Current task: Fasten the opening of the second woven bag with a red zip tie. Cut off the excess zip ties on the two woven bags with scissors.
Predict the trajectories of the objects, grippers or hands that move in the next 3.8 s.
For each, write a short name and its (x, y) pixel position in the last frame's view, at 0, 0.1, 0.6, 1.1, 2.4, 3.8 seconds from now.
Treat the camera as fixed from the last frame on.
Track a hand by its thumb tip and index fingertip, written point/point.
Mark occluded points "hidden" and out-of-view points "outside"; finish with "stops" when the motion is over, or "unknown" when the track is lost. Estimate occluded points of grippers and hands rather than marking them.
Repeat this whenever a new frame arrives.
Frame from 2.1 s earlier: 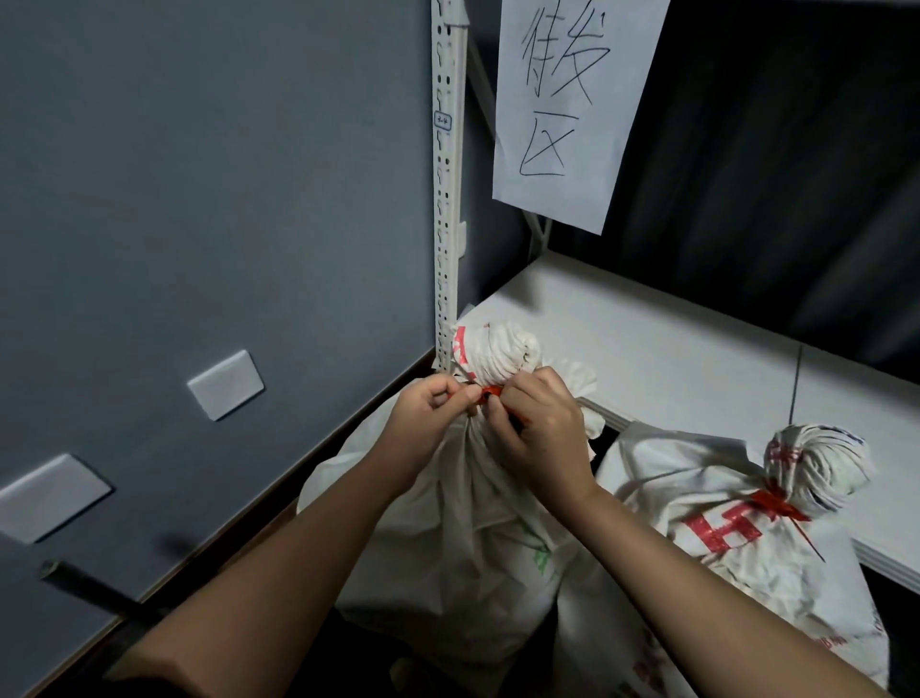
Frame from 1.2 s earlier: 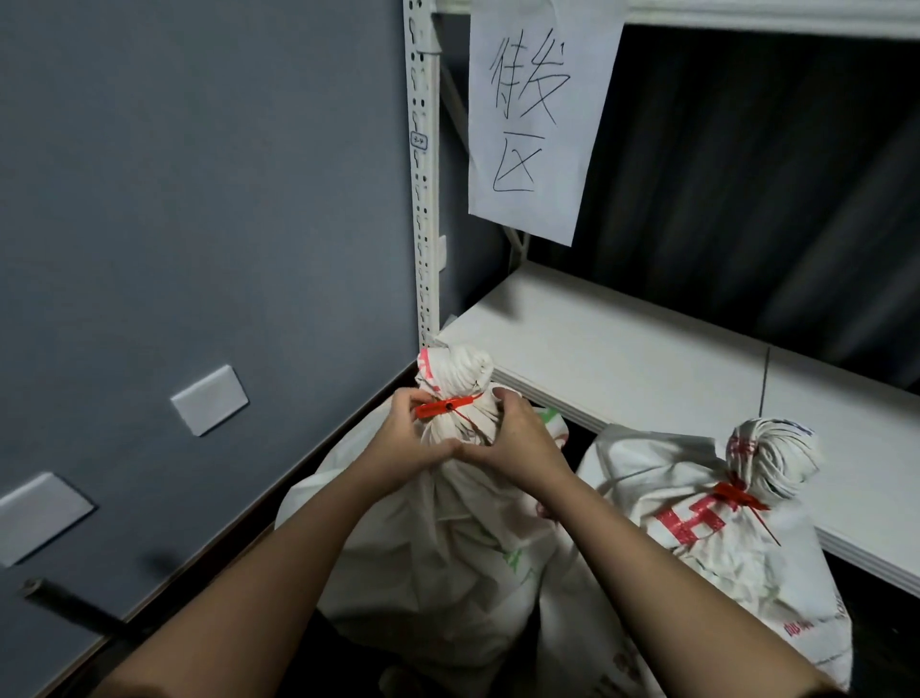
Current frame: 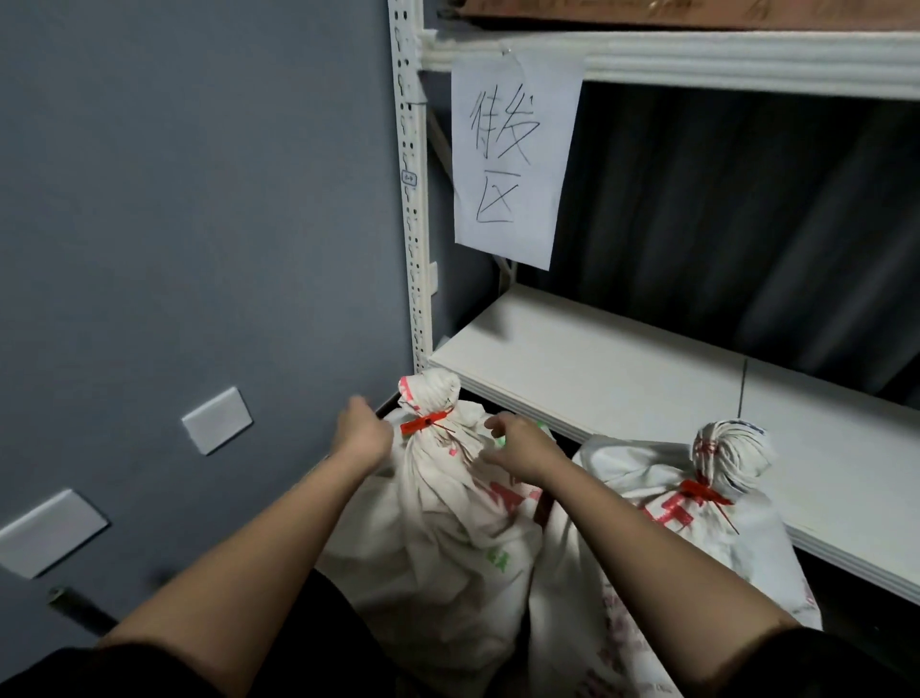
red-handled scissors: hidden hidden outside hidden outside (798, 495)
left hand: (377, 423)/(368, 409) (381, 381)/(379, 370) (664, 365)/(670, 378) outside outside (722, 520)/(735, 539)
right hand: (482, 452)/(486, 424) (498, 429)/(494, 424) (745, 402)/(730, 411) outside outside (742, 485)/(752, 505)

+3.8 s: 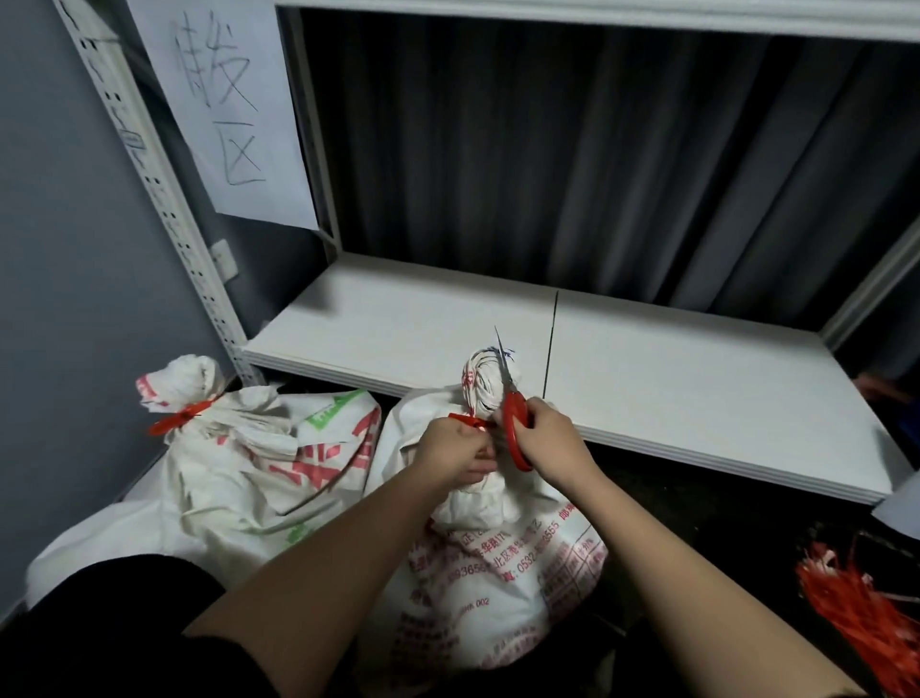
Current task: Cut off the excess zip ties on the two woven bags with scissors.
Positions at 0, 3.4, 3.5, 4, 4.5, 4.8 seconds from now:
red-handled scissors: (512, 403) (254, 463) (221, 450) (212, 417) (168, 416) (155, 413)
red zip tie: (180, 419) (180, 419) (180, 419) (175, 424) (165, 449) (160, 450)
left hand: (485, 441)/(491, 455) (204, 443)/(204, 464) (183, 436)/(181, 453) (202, 433)/(209, 426) (162, 461)/(180, 460) (158, 460)/(175, 474)
right hand: (497, 405)/(513, 420) (252, 458)/(291, 483) (227, 444)/(262, 471) (221, 438)/(259, 443) (202, 443)/(247, 437) (197, 439)/(244, 429)

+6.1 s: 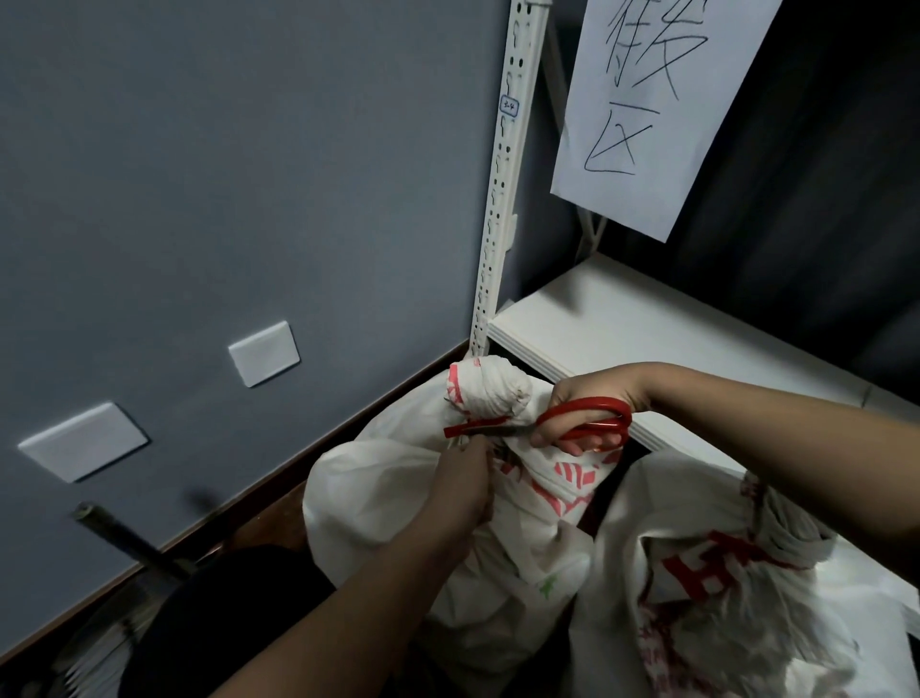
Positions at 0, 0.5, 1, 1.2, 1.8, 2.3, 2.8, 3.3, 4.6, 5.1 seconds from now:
red-handled scissors: (558, 425) (561, 430) (642, 421) (725, 434) outside outside outside outside outside outside
red zip tie: (470, 427) (474, 393) stops
left hand: (481, 444)/(483, 459) (493, 438)/(490, 464) (633, 477)/(623, 491) (695, 472)/(709, 504) outside outside outside outside outside outside
right hand: (527, 441)/(571, 450) (524, 445)/(570, 456) (603, 436)/(609, 444) (673, 454)/(693, 449) outside outside outside outside outside outside

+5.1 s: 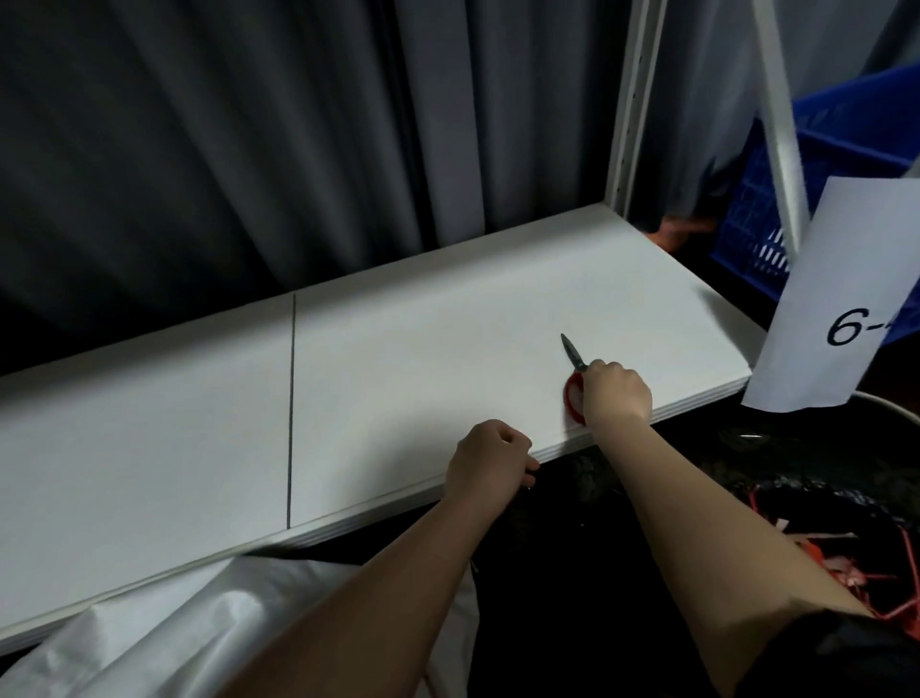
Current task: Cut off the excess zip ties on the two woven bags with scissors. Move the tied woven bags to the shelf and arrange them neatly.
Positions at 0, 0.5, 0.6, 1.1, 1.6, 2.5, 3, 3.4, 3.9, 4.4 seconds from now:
white woven bag with red print: (201, 626) (201, 626) (201, 626) (201, 626) (201, 626) outside outside (102, 697) outside outside
red-handled scissors: (578, 377) (579, 394) (579, 398) (580, 422) (580, 422) (580, 422) (580, 422) (580, 422) hidden hidden
left hand: (522, 437)/(530, 445) (412, 414)/(434, 425) (322, 424)/(349, 437) unknown
right hand: (599, 382)/(601, 377) (566, 366)/(558, 355) (521, 373)/(509, 363) unknown

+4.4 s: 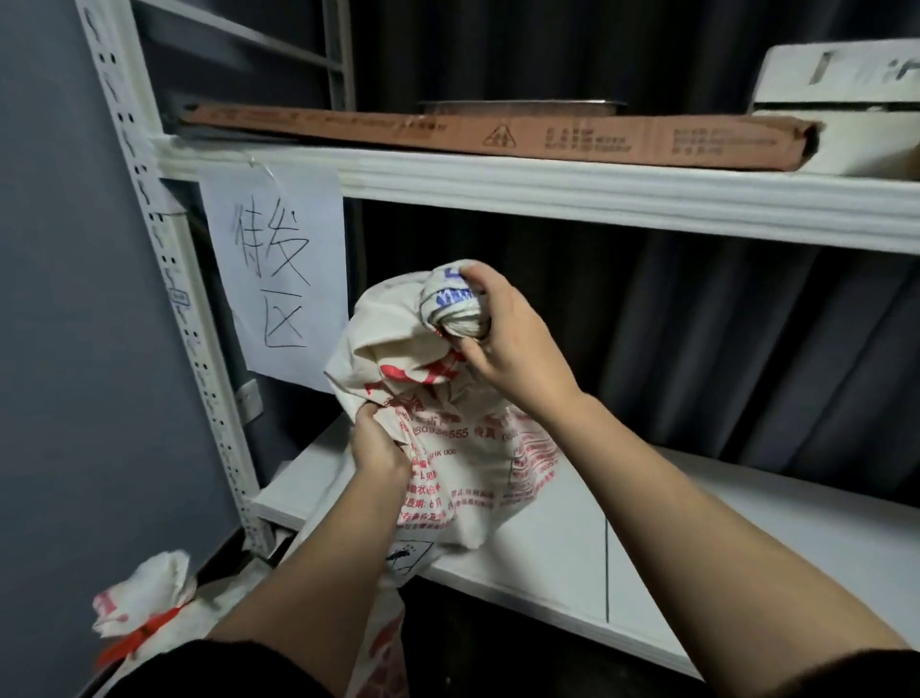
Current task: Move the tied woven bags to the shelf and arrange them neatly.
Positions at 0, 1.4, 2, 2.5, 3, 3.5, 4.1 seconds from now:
white woven bag with green and red print: (216, 612) (216, 612) (216, 612) (216, 612) (216, 612) (216, 612) outside
white woven bag with red print: (446, 432) (429, 443) (402, 440) (380, 418) (383, 409) (355, 431) (355, 431)
red zip tie: hidden (413, 345) (383, 326) (360, 312) hidden hidden hidden
left hand: (385, 399)/(393, 394) (409, 466)/(373, 434) (348, 436)/(347, 429) (355, 442)/(336, 416) (353, 451)/(317, 420) (260, 530)/(242, 536) outside
right hand: (460, 337)/(464, 268) (427, 419)/(460, 409) (406, 456)/(450, 456) (359, 442)/(379, 426) (394, 449)/(400, 461) (310, 558)/(323, 560) (115, 689)/(230, 570)

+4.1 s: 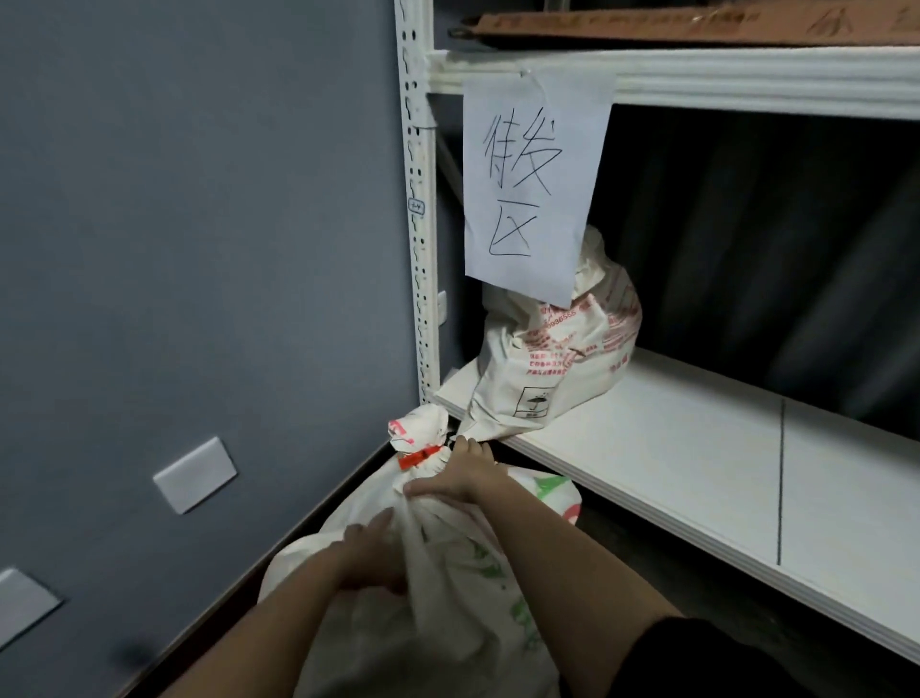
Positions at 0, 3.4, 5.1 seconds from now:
white woven bag with green and red print: (431, 583) (727, 466) (726, 382)
red zip tie: (420, 458) (786, 257) (750, 262)
left hand: (415, 574)/(392, 502) (680, 370)/(684, 357) (659, 361)/(661, 356)
right hand: (405, 485)/(462, 430) (800, 297)/(835, 244) (743, 280)/(769, 284)

